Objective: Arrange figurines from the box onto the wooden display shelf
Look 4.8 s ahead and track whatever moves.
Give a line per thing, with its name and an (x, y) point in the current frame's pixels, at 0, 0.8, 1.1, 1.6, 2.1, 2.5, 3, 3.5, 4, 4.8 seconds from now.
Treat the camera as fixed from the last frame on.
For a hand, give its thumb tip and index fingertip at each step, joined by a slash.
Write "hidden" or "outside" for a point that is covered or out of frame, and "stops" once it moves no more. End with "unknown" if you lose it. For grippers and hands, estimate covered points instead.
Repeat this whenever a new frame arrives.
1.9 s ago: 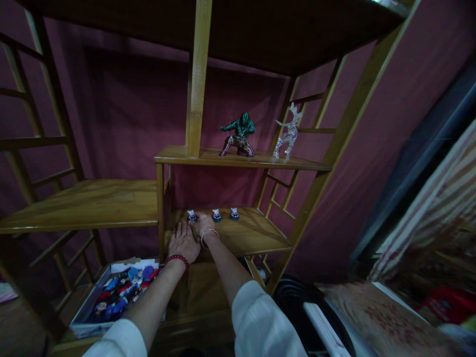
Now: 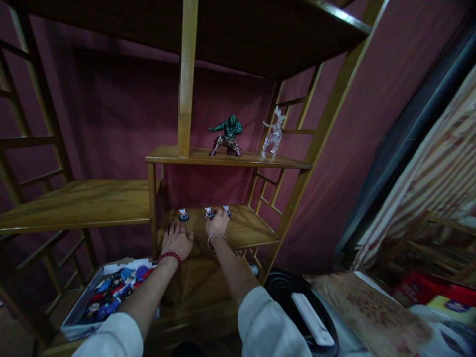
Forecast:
right hand: (209, 217)/(216, 211) (206, 217)/(210, 214) (205, 217)/(208, 214) (200, 217)/(204, 214) (200, 217)/(203, 215) (198, 218)/(204, 213) (219, 215)/(223, 209) (224, 216)/(230, 212) (223, 215)/(227, 213) (222, 215)/(225, 212)

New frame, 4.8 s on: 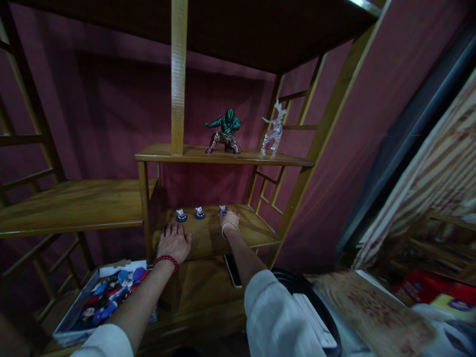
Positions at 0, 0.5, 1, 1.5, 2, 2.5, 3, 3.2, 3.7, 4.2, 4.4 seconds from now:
left hand: (189, 234)/(181, 226) (189, 234)/(181, 225) (190, 234)/(181, 226) (190, 234)/(182, 226) (188, 234)/(182, 228) (187, 250)/(187, 240) (179, 284)/(186, 257) (172, 300)/(185, 268) (148, 325)/(163, 297) (127, 337)/(143, 312) (121, 343)/(135, 316)
right hand: (220, 214)/(224, 211) (216, 215)/(221, 213) (216, 215)/(219, 213) (215, 216)/(219, 212) (219, 219)/(225, 213) (218, 231)/(217, 229) (211, 255)/(205, 249) (200, 276)/(195, 262) (164, 314)/(158, 301) (143, 320)/(135, 315) (141, 324)/(135, 316)

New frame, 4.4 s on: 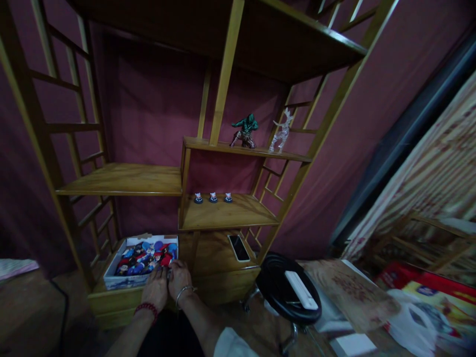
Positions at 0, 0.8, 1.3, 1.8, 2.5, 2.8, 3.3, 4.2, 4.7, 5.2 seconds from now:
left hand: (161, 282)/(167, 269) (161, 269)/(161, 274) (156, 265)/(157, 265) (147, 266)/(151, 263) (150, 263)/(155, 259) (148, 262)/(154, 256) (152, 260)/(157, 259) unknown
right hand: (173, 273)/(167, 268) (167, 272)/(163, 271) (167, 270)/(160, 268) (163, 268)/(158, 265) (162, 268)/(157, 261) (161, 267)/(156, 261) (162, 265)/(157, 263) (163, 260)/(157, 260) (164, 259)/(157, 258) (168, 254)/(162, 251)

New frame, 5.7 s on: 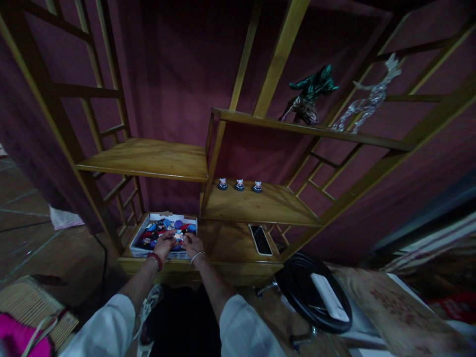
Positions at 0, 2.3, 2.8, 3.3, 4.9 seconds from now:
left hand: (176, 239)/(177, 231) (162, 241)/(165, 242) unknown

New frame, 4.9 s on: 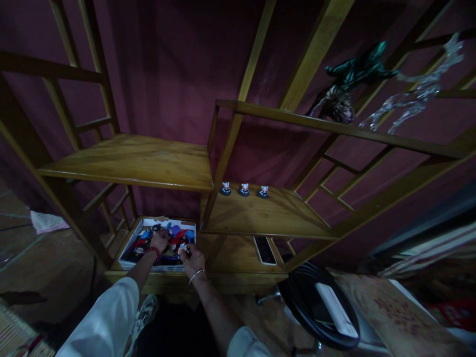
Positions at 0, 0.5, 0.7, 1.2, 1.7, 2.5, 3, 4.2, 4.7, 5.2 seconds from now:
round blue figurine base: hidden hidden (167, 246) (167, 246) (163, 248) (166, 249) (164, 255) (167, 272) (168, 281) (169, 289)
right hand: (182, 249)/(181, 248) (182, 249)/(182, 248) (182, 250)/(182, 249) (182, 250)/(181, 249) (182, 250)/(181, 249) (182, 249)/(181, 248) (182, 248)/(184, 243) (177, 257)/(181, 248) (179, 259)/(183, 247) (181, 262)/(184, 249)

